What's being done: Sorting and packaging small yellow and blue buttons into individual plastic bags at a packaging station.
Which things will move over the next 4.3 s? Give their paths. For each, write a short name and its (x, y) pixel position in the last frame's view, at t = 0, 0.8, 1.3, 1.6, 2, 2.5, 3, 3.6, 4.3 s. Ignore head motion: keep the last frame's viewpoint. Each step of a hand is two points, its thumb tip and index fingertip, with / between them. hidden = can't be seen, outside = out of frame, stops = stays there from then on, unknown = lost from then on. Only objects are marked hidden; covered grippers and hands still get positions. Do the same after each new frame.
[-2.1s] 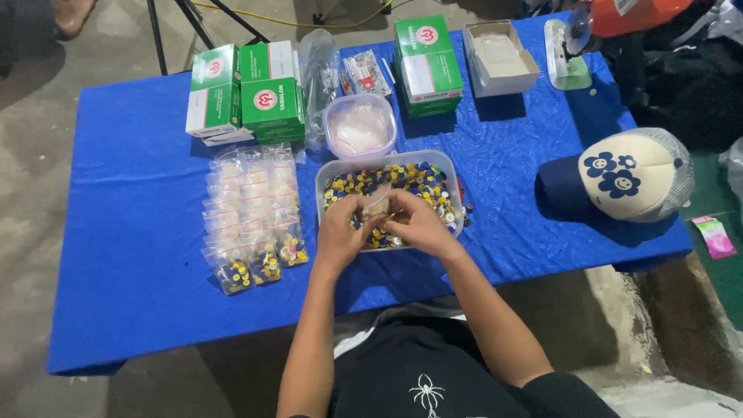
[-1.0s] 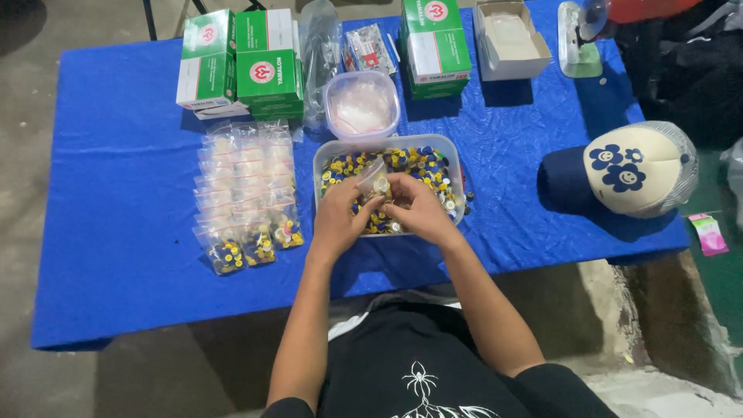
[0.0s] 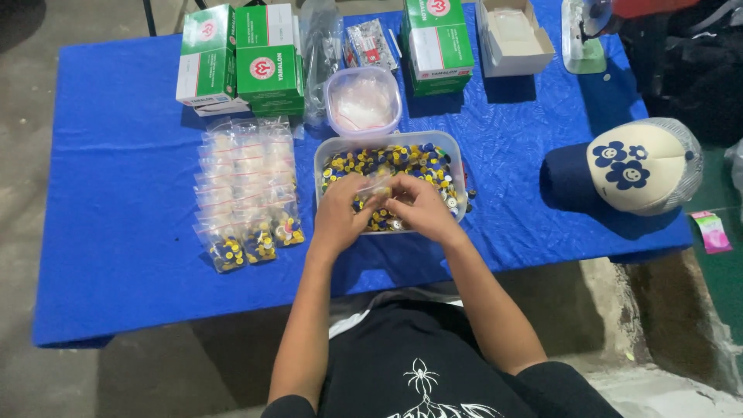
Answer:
small clear zip bag of buttons: (375, 189) (377, 189) (373, 186) (338, 193) (284, 240) (275, 233) stops
left hand: (383, 198)/(374, 184) (379, 189)/(373, 180) (383, 190)/(369, 176) (340, 197)/(328, 191) (290, 247)/(279, 246) (281, 238)/(259, 230) (304, 246)/(259, 229) (301, 235)/(273, 229) (378, 136)/(363, 121)
right hand: (384, 204)/(380, 192) (382, 205)/(383, 194) (379, 201)/(379, 178) (393, 182)/(394, 167) (395, 181)/(397, 167) (394, 182)/(394, 170) stops

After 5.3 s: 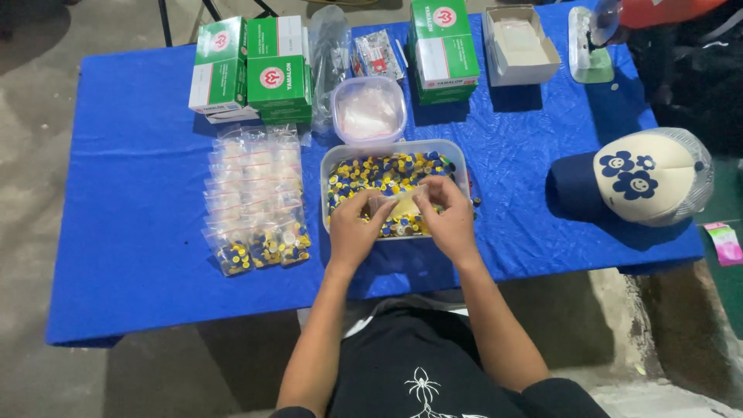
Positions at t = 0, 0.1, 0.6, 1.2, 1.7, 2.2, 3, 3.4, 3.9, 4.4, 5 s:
small clear zip bag: (402, 203) (401, 203) (393, 205) (404, 205) (394, 177) (392, 174) (401, 178) (408, 196) (409, 200) (399, 185) (396, 202)
left hand: (396, 204)/(386, 198) (397, 201)/(385, 197) (373, 188)/(378, 191) (392, 199)/(390, 197) (377, 193)/(368, 192) (380, 190)/(367, 195) (400, 205)/(386, 193) (390, 203)/(392, 198) (395, 211)/(387, 212) (399, 206)/(389, 176) (404, 214)/(394, 197)
right hand: (415, 197)/(419, 181) (415, 195)/(420, 180) (405, 203)/(406, 189) (422, 187)/(419, 191) (406, 198)/(424, 181) (389, 215)/(397, 211) (403, 204)/(407, 210) (395, 213)/(405, 222) (391, 222)/(402, 229) (419, 201)/(418, 213) (417, 196)/(419, 193)

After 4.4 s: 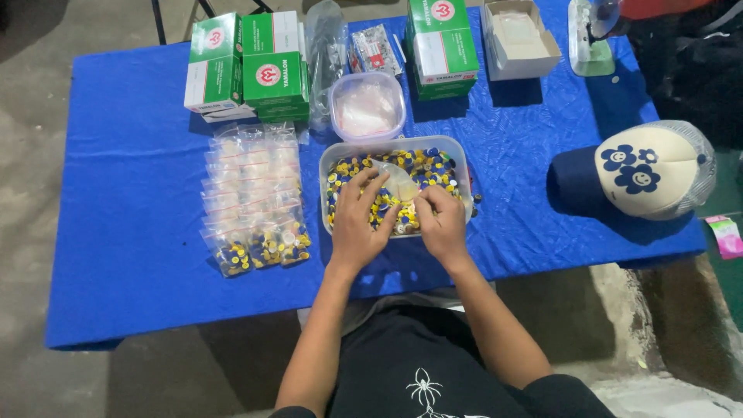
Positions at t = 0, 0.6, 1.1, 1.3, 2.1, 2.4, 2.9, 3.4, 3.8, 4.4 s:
small clear zip bag: (398, 182) (395, 200) (397, 205) (400, 203) (399, 201) (399, 201) (400, 202) (350, 174) stops
left hand: (398, 203)/(388, 173) (403, 211)/(394, 194) (410, 218)/(403, 185) (415, 221)/(395, 179) (411, 226)/(398, 177) (404, 221)/(401, 179) (408, 223)/(402, 183) (372, 174)/(345, 148) (366, 178)/(343, 152) (371, 179)/(348, 155)
right hand: (418, 198)/(417, 210) (416, 192)/(418, 190) (410, 196)/(413, 203) (418, 186)/(421, 197) (405, 193)/(410, 200) (404, 198)/(406, 201) (406, 197)/(408, 206) (423, 171)/(423, 154) (356, 216)/(373, 167) (408, 182)/(403, 169)

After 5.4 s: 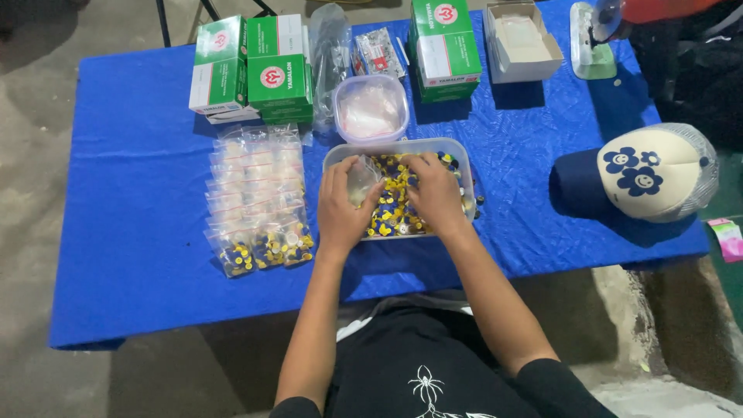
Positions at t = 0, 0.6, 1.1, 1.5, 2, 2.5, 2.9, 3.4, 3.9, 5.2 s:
small clear zip bag: (362, 179) (340, 176) (359, 182) (371, 189) (379, 195) (383, 195) (380, 196) (384, 196) (383, 195) (392, 184)
left hand: (386, 183)/(358, 158) (354, 174)/(332, 156) (380, 184)/(354, 159) (395, 197)/(374, 168) (397, 204)/(382, 173) (399, 206)/(383, 175) (400, 202)/(387, 175) (404, 204)/(388, 175) (399, 205)/(383, 177) (392, 208)/(374, 196)
right hand: (413, 187)/(401, 162) (413, 188)/(396, 169) (382, 206)/(376, 190) (405, 167)/(403, 149) (425, 144)/(422, 136) (414, 147)/(406, 140) (407, 150)/(395, 146) (411, 149)/(392, 151) (427, 154)/(388, 151) (395, 195)/(403, 174)

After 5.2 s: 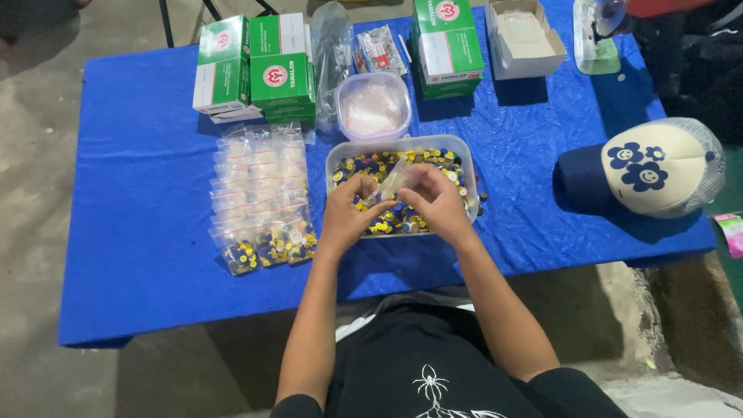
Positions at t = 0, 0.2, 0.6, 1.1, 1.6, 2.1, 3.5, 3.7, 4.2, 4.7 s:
small clear zip bag: (395, 181) (399, 182) (398, 180) (398, 180) (396, 176) (389, 178) (374, 182) (372, 182) (378, 188) (387, 191)
left hand: (394, 205)/(376, 193) (399, 207)/(384, 186) (385, 192)/(380, 175) (385, 198)/(382, 176) (390, 200)/(383, 172) (394, 203)/(383, 172) (385, 196)/(367, 159) (394, 202)/(369, 163) (393, 198)/(375, 171) (404, 199)/(383, 176)
right hand: (398, 192)/(406, 171) (408, 187)/(416, 165) (390, 203)/(404, 152) (391, 214)/(407, 152) (389, 209)/(391, 159) (395, 211)/(391, 175) (414, 186)/(404, 168) stops

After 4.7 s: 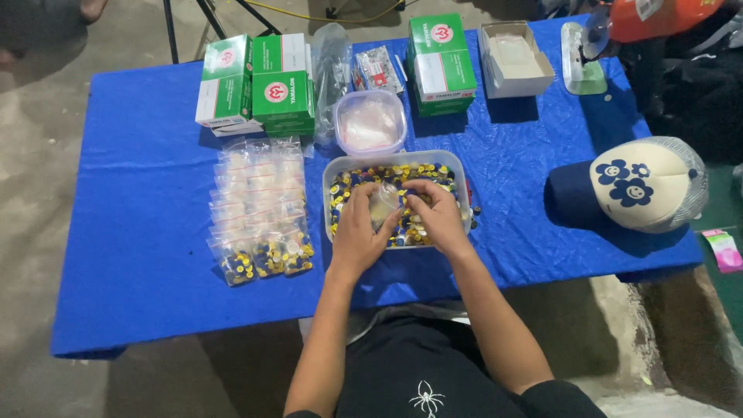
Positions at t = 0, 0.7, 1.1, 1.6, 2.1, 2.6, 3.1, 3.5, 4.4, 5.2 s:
left hand: (400, 211)/(380, 189) (395, 206)/(367, 185) (400, 208)/(369, 185) (406, 217)/(379, 190) (408, 222)/(386, 192) (408, 221)/(385, 193) (404, 219)/(379, 194) (400, 211)/(367, 215) (392, 210)/(385, 210) (391, 218)/(372, 183)
right hand: (411, 195)/(404, 183) (417, 189)/(412, 175) (419, 190)/(415, 174) (440, 169)/(431, 165) (414, 164)/(404, 166) (410, 166)/(396, 168) (424, 166)/(390, 161) (402, 227)/(391, 192) (393, 218)/(391, 189) (391, 218)/(388, 197)

